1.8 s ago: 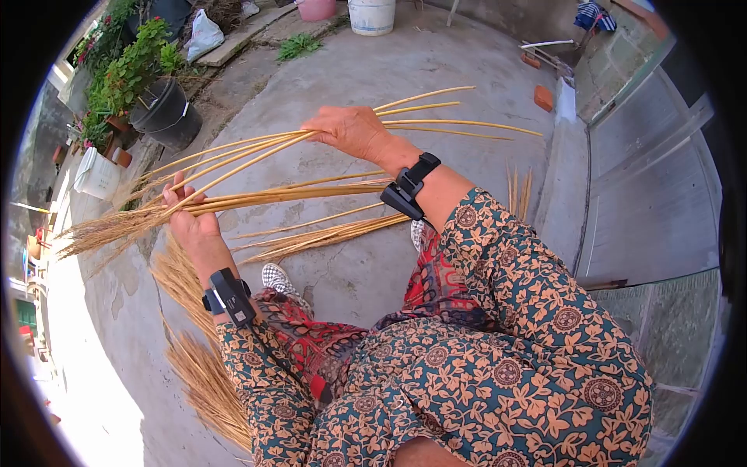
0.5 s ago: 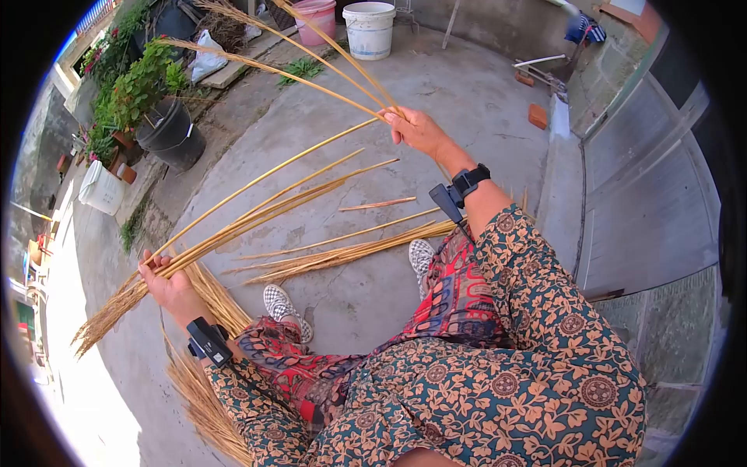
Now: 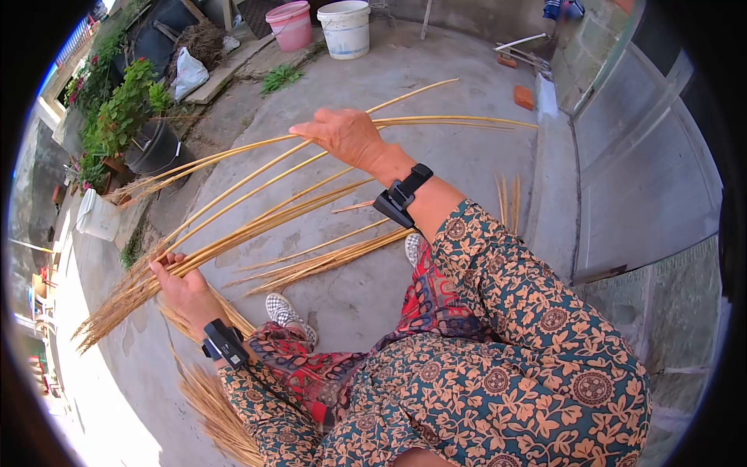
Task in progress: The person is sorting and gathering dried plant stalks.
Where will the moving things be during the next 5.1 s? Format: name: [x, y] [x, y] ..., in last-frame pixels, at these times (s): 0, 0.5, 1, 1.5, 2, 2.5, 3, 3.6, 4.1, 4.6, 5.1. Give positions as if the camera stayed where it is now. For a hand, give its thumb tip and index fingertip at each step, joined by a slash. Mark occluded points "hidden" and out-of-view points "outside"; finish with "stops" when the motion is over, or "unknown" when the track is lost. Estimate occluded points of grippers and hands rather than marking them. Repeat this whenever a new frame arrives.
bundle of dried tasselled stalks: [210, 252] [199, 254] [127, 348] [133, 412] [241, 372] hidden hidden hidden hidden hidden hidden
small bunch of long dried stalks: [321, 132] [280, 125] [316, 115] [297, 125] [290, 136] [261, 157] [261, 170] [269, 189] [250, 213] [255, 214] [232, 219]
single thin tasselled stalk: hidden hidden hidden hidden hidden hidden hidden [254, 163] [245, 181] [262, 187] [244, 191]
left hand: [152, 263]/[158, 250] [147, 275]/[151, 266] [104, 366]/[101, 354] [95, 377]/[95, 373] [234, 369]/[234, 369] [273, 416]/[275, 419] [285, 438]/[289, 441] [240, 406]/[238, 403] [208, 213]/[216, 212] [227, 209]/[229, 208] [230, 207]/[234, 211]
right hand: [310, 138]/[301, 132] [323, 123]/[294, 115] [350, 117]/[332, 103] [335, 131]/[321, 117] [337, 142]/[325, 131] [322, 154]/[315, 143] [316, 166]/[308, 155] [294, 188]/[306, 194] [286, 203]/[305, 211] [300, 207]/[307, 214] [292, 218]/[299, 221]

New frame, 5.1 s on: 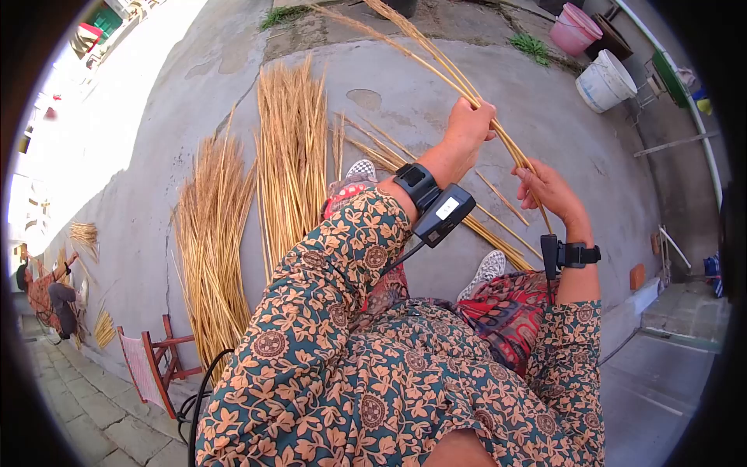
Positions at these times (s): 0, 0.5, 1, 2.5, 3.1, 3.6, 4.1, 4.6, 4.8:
small bunch of long dried stalks: [481, 107] [470, 80] [351, 62] [129, 146] [277, 174] hidden hidden hidden hidden
single thin tasselled stalk: [514, 108] [501, 91] [591, 85] [551, 103] [553, 135] [498, 125] [483, 105] [134, 195] [135, 222]
left hand: [498, 103]/[489, 106] [494, 95]/[495, 101] [345, 52]/[354, 52] [86, 60]/[101, 55] [285, 158]/[277, 155] [483, 129]/[480, 131] [494, 121]/[497, 122] [111, 164]/[118, 153] [137, 227]/[140, 221]
right hand: [520, 170]/[515, 175] [529, 145]/[520, 149] [605, 149]/[610, 138] [569, 148]/[570, 135] [559, 156]/[559, 148] [524, 160]/[518, 156] [511, 153]/[505, 144] [525, 177]/[523, 168] [523, 186]/[519, 177]

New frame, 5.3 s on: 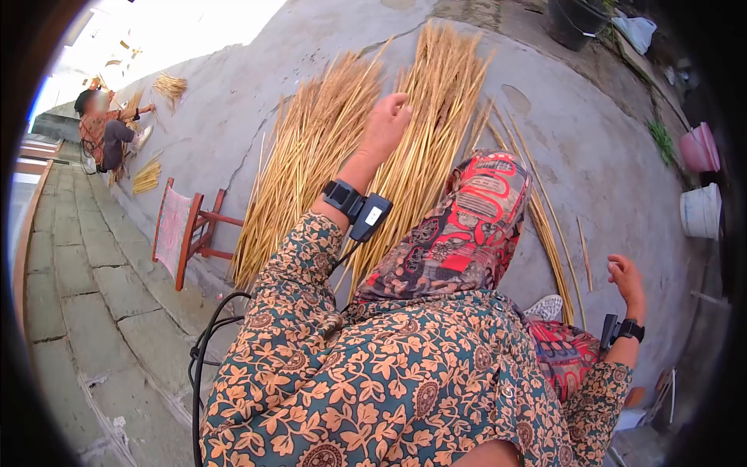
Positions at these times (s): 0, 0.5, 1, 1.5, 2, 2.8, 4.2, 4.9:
bundle of long golden stalks: [540, 222] [540, 222] [540, 222] [557, 251] [593, 247] [700, 280] [667, 240] [659, 257]
single bare yellow stalk: hidden hidden hidden hidden hidden [651, 263] [651, 263] [598, 281]
left hand: [408, 110]/[403, 100] [610, 122]/[609, 115] [632, 120]/[632, 118] [628, 100]/[631, 103] [603, 87]/[607, 86] [625, 142]/[626, 142] [598, 263]/[614, 230] [578, 279]/[575, 276]
right hand: [611, 266]/[611, 259] [593, 278]/[597, 270] [554, 268]/[574, 247] [560, 270]/[564, 266] [593, 265]/[597, 256] [701, 261]/[701, 256] [676, 221]/[673, 224] [682, 237]/[678, 236]

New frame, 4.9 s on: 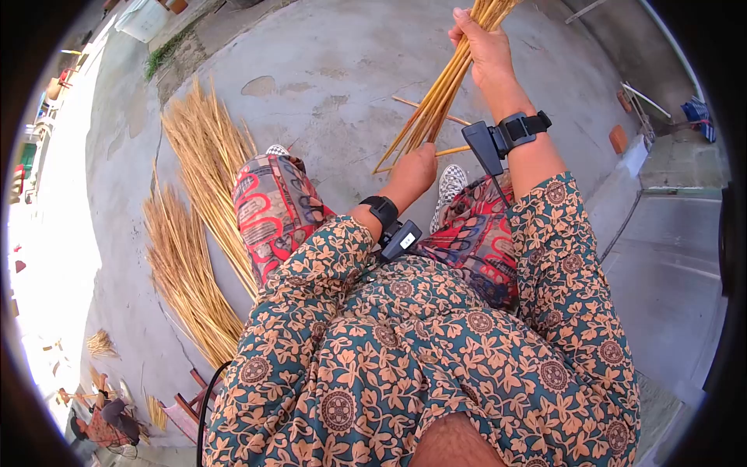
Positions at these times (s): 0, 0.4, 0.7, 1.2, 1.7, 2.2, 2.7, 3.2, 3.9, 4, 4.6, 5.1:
bundle of long golden stalks: [462, 58] [516, 45] [500, 43] [480, 45] [475, 54] [454, 55] [476, 53] [474, 60] [484, 62] [484, 63] [485, 60] [490, 65]
single bare yellow stalk: [426, 156] [344, 85] [296, 90] [150, 177] [199, 269] [195, 281] hidden hidden hidden hidden hidden hidden
few thick yellow stalks: hidden hidden hidden hidden hidden hidden hidden hidden [440, 91] [439, 87] [430, 74] [380, 68]
left hand: [433, 160]/[428, 160] [289, 46]/[311, 54] [238, 70]/[251, 68] [149, 168]/[159, 158] [194, 279]/[196, 275] [193, 257]/[200, 254] [216, 154]/[217, 146] [436, 121]/[418, 94] [433, 110]/[437, 108] [432, 111]/[434, 110] [421, 98]/[422, 102] [410, 84]/[403, 88]
right hand: [462, 14]/[460, 18] [522, 9]/[528, 15] [508, 1]/[514, 9] outside outside/[480, 1] [444, 4]/[455, 7] [477, 3]/[479, 11] outside/[488, 5] [495, 17]/[491, 7] [494, 18]/[489, 8] [496, 14]/[492, 12] [515, 12]/[511, 14]

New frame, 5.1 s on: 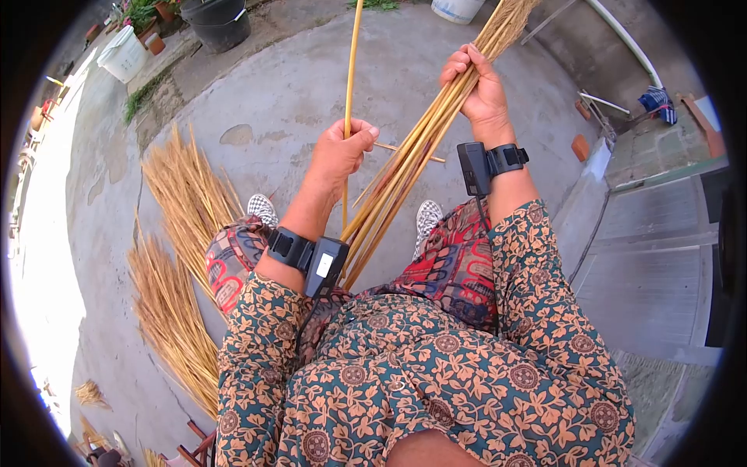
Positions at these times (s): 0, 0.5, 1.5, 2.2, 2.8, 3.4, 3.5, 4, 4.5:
bundle of long golden stalks: [449, 105] [451, 103] [459, 109] [471, 110] [454, 112] [453, 117] stops
few thick yellow stalks: [348, 117] [390, 137] [302, 108] [359, 130] [374, 140] [347, 128] [332, 123] [370, 142] [359, 146]
left hand: [376, 131]/[370, 134] [396, 159]/[388, 161] [325, 102]/[330, 108] [383, 157]/[376, 150] [385, 170]/[380, 169] [361, 145]/[366, 150] [351, 139]/[357, 143] [380, 183]/[375, 171] [369, 174]/[374, 174]
right hand: [473, 49]/[469, 51] [477, 52]/[474, 53] [502, 56]/[498, 58] [546, 69]/[536, 70] [503, 52]/[501, 55] [504, 58]/[498, 56] [504, 59]/[498, 58] [503, 63]/[502, 70] [507, 59]/[500, 57]

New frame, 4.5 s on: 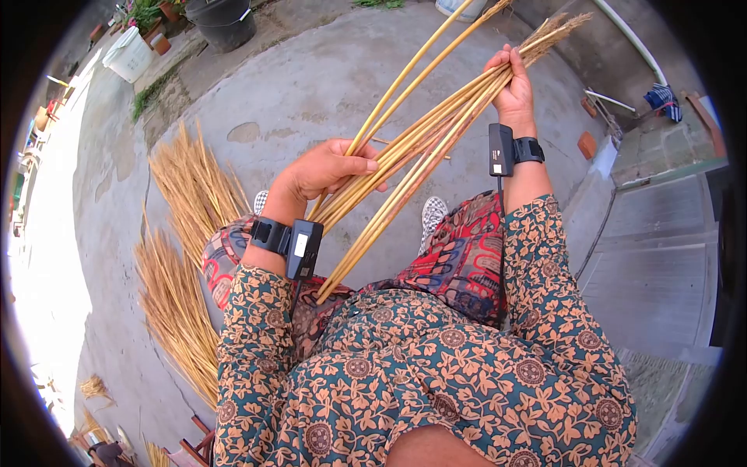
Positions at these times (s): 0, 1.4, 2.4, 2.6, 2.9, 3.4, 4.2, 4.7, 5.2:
bundle of long golden stalks: [461, 111] [469, 97] [489, 100] [481, 103] [479, 103] [473, 104] [463, 108] [463, 97] [457, 109]
few thick yellow stalks: [365, 135] [385, 106] [201, 112] [269, 111] [282, 134] [270, 115] [226, 299] hidden hidden
left hand: [376, 163]/[380, 164] [377, 142]/[376, 149] [216, 97]/[227, 93] [280, 110]/[285, 110] [300, 142]/[302, 142] [281, 118]/[284, 120] [228, 294]/[231, 296] [192, 206]/[189, 199] [359, 149]/[358, 140]
right hand: [514, 51]/[508, 49] [493, 52]/[491, 51] [501, 53]/[506, 52] [495, 49]/[499, 49] [488, 45]/[492, 44] [483, 42]/[485, 39] [466, 42]/[469, 40] [485, 41]/[486, 42] [520, 48]/[514, 46]

